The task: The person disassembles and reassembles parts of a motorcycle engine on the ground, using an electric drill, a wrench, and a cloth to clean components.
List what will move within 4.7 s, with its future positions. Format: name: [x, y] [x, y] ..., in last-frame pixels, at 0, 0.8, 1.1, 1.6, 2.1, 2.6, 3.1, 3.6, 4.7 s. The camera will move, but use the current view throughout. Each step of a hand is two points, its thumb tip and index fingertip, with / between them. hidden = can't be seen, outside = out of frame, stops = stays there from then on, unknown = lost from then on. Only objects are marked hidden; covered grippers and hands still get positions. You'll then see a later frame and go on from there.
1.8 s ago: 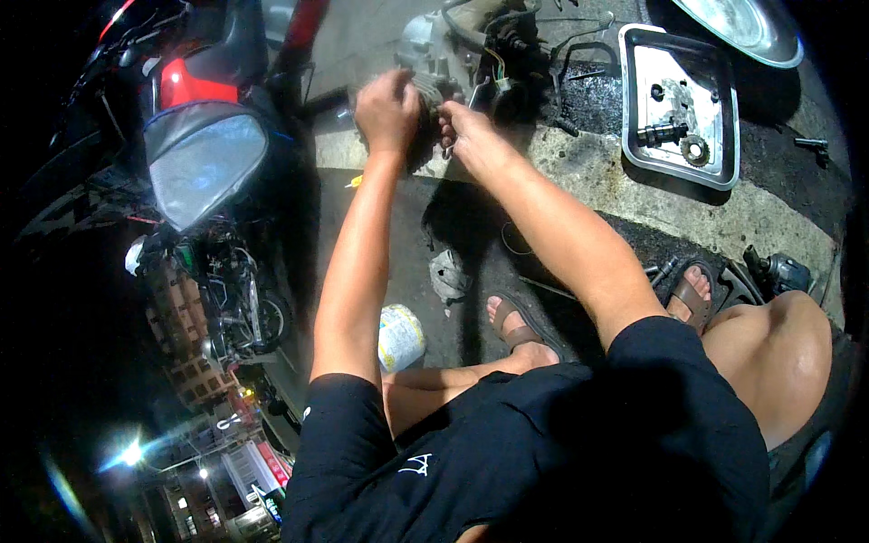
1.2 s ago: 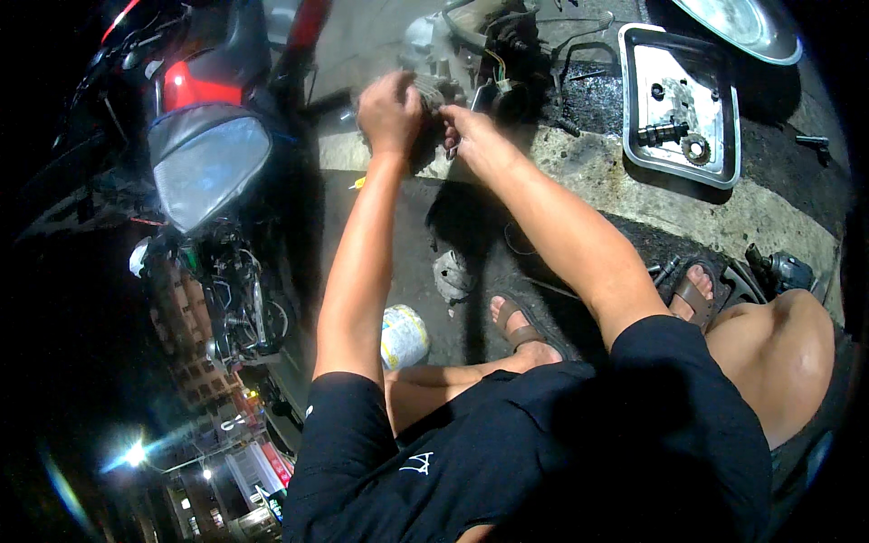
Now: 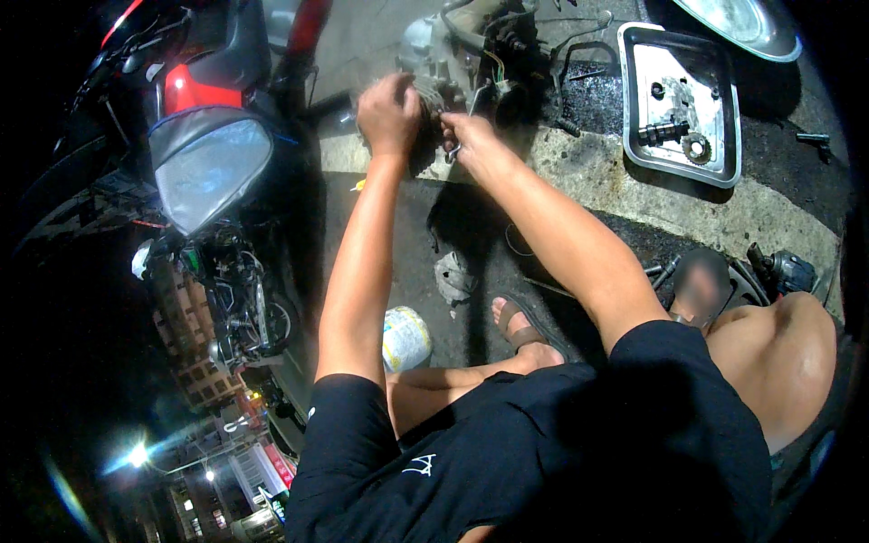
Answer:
silver combination wrench: [463, 130] [463, 129] [463, 129] [466, 129] [464, 130] [466, 127] [465, 129] [465, 128] [489, 114]
left hand: [410, 87]/[410, 77] [411, 88]/[409, 78] [409, 85]/[408, 77] [410, 86]/[409, 78] [411, 89]/[409, 79] [412, 86]/[411, 77] [412, 85]/[410, 77] [411, 86]/[410, 76] [432, 86]/[426, 81]
right hand: [438, 106]/[445, 116] [439, 107]/[446, 118] [440, 108]/[447, 117] [441, 107]/[447, 114] [440, 105]/[445, 114] [440, 105]/[446, 114] [439, 104]/[445, 115] [441, 104]/[446, 114] [461, 97]/[464, 108]

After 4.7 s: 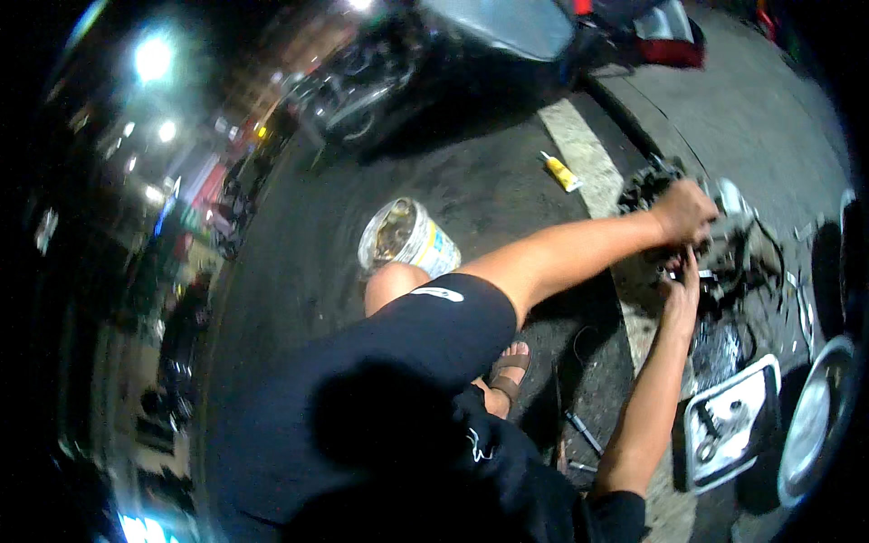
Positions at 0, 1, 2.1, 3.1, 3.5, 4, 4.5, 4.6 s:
left hand: [705, 228]/[706, 220] [715, 220]/[719, 210] [702, 227]/[708, 218] [703, 259]/[717, 266] [708, 265]/[723, 268] [699, 262]/[715, 265] [699, 256]/[713, 266] [694, 252]/[705, 262]
right hand: [692, 245]/[684, 251] [693, 237]/[690, 240] [693, 269]/[704, 254] [701, 269]/[710, 253] [703, 273]/[713, 256] [703, 275]/[710, 257] [702, 274]/[711, 256] [694, 268]/[704, 252]

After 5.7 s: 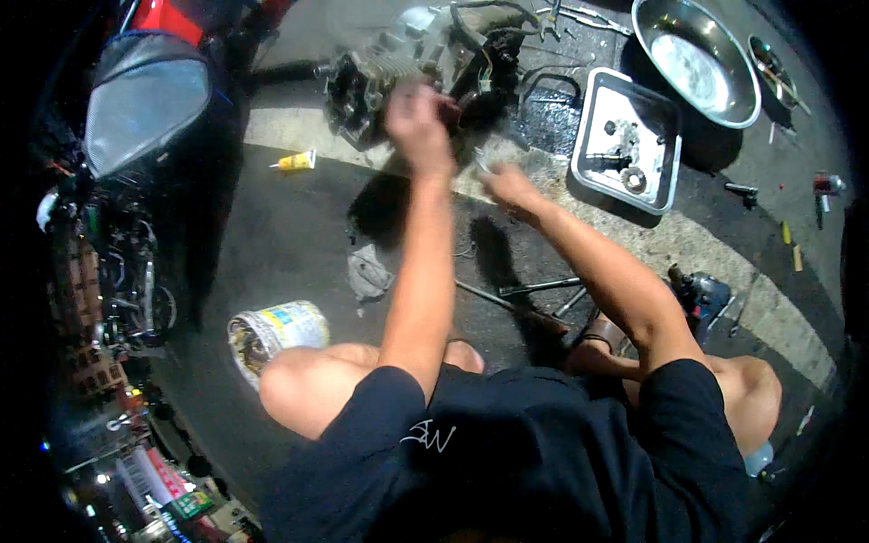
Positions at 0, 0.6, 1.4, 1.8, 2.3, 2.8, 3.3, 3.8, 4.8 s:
silver combination wrench: [483, 167] [420, 144] [403, 169] [411, 154] [421, 151] [430, 146] [430, 148] [434, 152] [489, 254]
left hand: [426, 91]/[427, 87] [358, 62]/[341, 54] [357, 59]/[342, 48] [356, 70]/[334, 58] [358, 69]/[340, 54] [349, 79]/[315, 71] [333, 121]/[351, 110] [335, 131]/[346, 125] [372, 285]/[367, 258]
right hand: [480, 175]/[484, 177] [416, 147]/[414, 152] [403, 145]/[402, 137] [407, 145]/[403, 160] [425, 142]/[422, 176] [433, 136]/[432, 168] [431, 138]/[431, 173] [433, 145]/[439, 180] [493, 265]/[506, 260]

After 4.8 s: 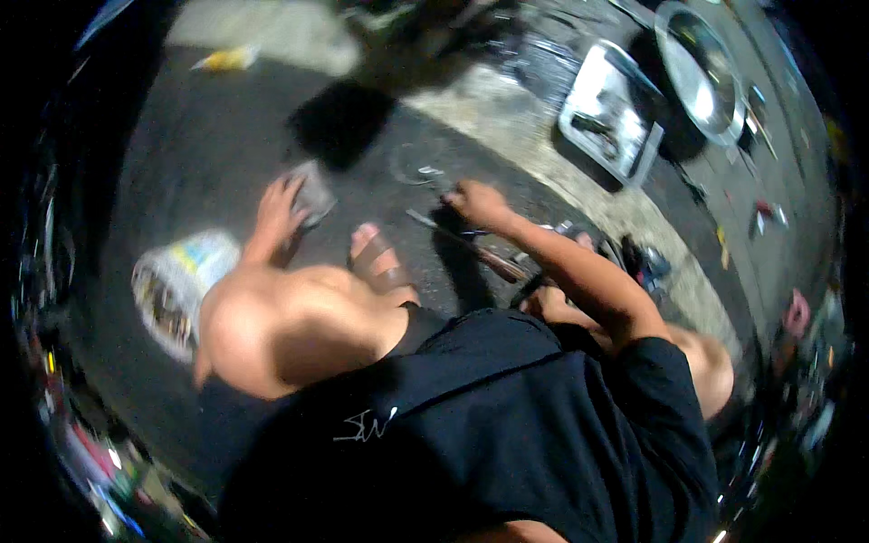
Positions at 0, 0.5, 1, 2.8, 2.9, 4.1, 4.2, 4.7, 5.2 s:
silver combination wrench: [445, 186] [422, 181] [422, 181] [422, 181] [422, 181] [422, 181] [422, 181] [422, 181] hidden
blue and black cordless drill: [649, 265] [649, 265] [649, 265] [639, 203] [643, 198] [600, 164] [601, 146] outside outside
grey cloth rag: [311, 194] [297, 207] stops
left hand: [303, 211]/[302, 177] [282, 175]/[272, 170] [399, 169]/[399, 148] [528, 223]/[531, 202] [534, 212]/[535, 191] [347, 126]/[351, 109] [305, 134]/[307, 115] outside outside
right hand: [449, 199]/[460, 195] [698, 260]/[704, 260] [617, 333]/[619, 339] [628, 216]/[627, 212] [632, 213]/[631, 208] [604, 199]/[598, 186] [602, 201]/[599, 190] [542, 13]/outside outside

